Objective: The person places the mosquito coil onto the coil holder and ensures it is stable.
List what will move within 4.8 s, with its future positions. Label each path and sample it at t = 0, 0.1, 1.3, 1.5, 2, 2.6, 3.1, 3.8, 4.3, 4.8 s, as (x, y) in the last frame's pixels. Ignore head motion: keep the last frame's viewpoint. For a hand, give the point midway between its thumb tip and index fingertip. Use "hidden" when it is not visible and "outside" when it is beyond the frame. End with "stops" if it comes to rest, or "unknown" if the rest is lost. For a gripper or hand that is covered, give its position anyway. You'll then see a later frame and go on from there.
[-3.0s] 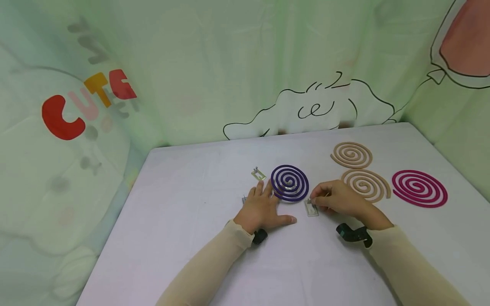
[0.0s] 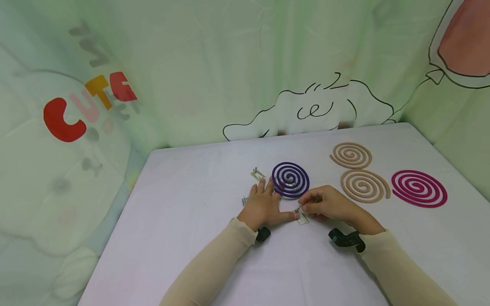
beige mosquito coil: (364, 185) (364, 185) (361, 185) (361, 186) (358, 189) (354, 195) (351, 200) (345, 204) (339, 206) (338, 206)
right hand: (311, 207) (314, 204) (370, 174) (368, 177) (369, 179) (367, 184) (366, 188) (361, 192) (356, 192) (355, 193)

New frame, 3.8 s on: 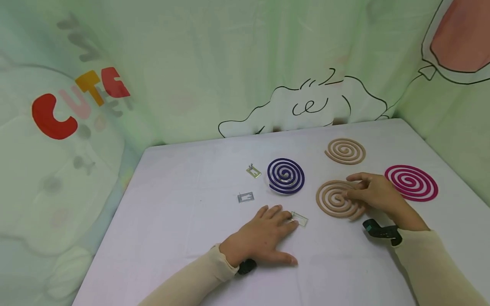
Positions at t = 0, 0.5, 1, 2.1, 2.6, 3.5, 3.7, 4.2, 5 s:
beige mosquito coil: (339, 199) (334, 201) (333, 201) (330, 201) (329, 201) (327, 201) (326, 201) (324, 202) (319, 206)
right hand: (355, 187) (350, 187) (349, 188) (346, 188) (345, 188) (341, 187) (340, 186) (339, 187) (333, 190)

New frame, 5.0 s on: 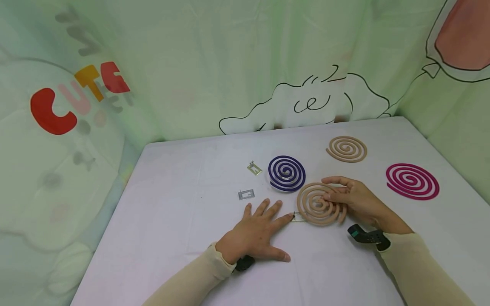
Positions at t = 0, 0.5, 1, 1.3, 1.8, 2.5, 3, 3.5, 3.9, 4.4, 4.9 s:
beige mosquito coil: (320, 204) (318, 205) (313, 207) (311, 209) (307, 210) (300, 211) (299, 212) stops
right hand: (334, 188) (331, 189) (325, 191) (323, 191) (319, 192) (313, 194) (310, 195) (310, 198) stops

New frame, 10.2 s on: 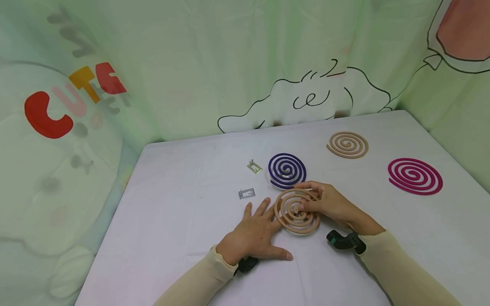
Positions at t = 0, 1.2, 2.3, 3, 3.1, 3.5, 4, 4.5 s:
small metal coil holder: (300, 215) (300, 215) (303, 214) (316, 207) (319, 205) (325, 198) (328, 190) (330, 184)
beige mosquito coil: (297, 211) (297, 211) (300, 211) (314, 204) (317, 201) (323, 193) (326, 186) (327, 180)
left hand: (304, 232) (294, 211) (305, 211) (317, 205) (319, 204) (323, 197) (327, 192) (327, 186)
right hand: (307, 197) (311, 197) (323, 201) (336, 193) (337, 192) (346, 185) (349, 179) (349, 172)

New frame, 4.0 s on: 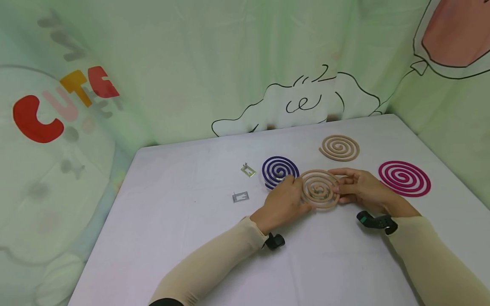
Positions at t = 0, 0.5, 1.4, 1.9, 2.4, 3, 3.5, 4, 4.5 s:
small metal coil holder: (321, 193) (322, 186) (321, 178) (321, 176) (321, 179) (322, 180) (320, 177) stops
beige mosquito coil: (318, 189) (320, 183) (319, 173) stops
left hand: (319, 194) (320, 188) (320, 182) stops
right hand: (341, 181) (340, 175) (342, 167) (341, 165) (338, 168) (339, 168) (339, 165) (338, 165) (334, 166)

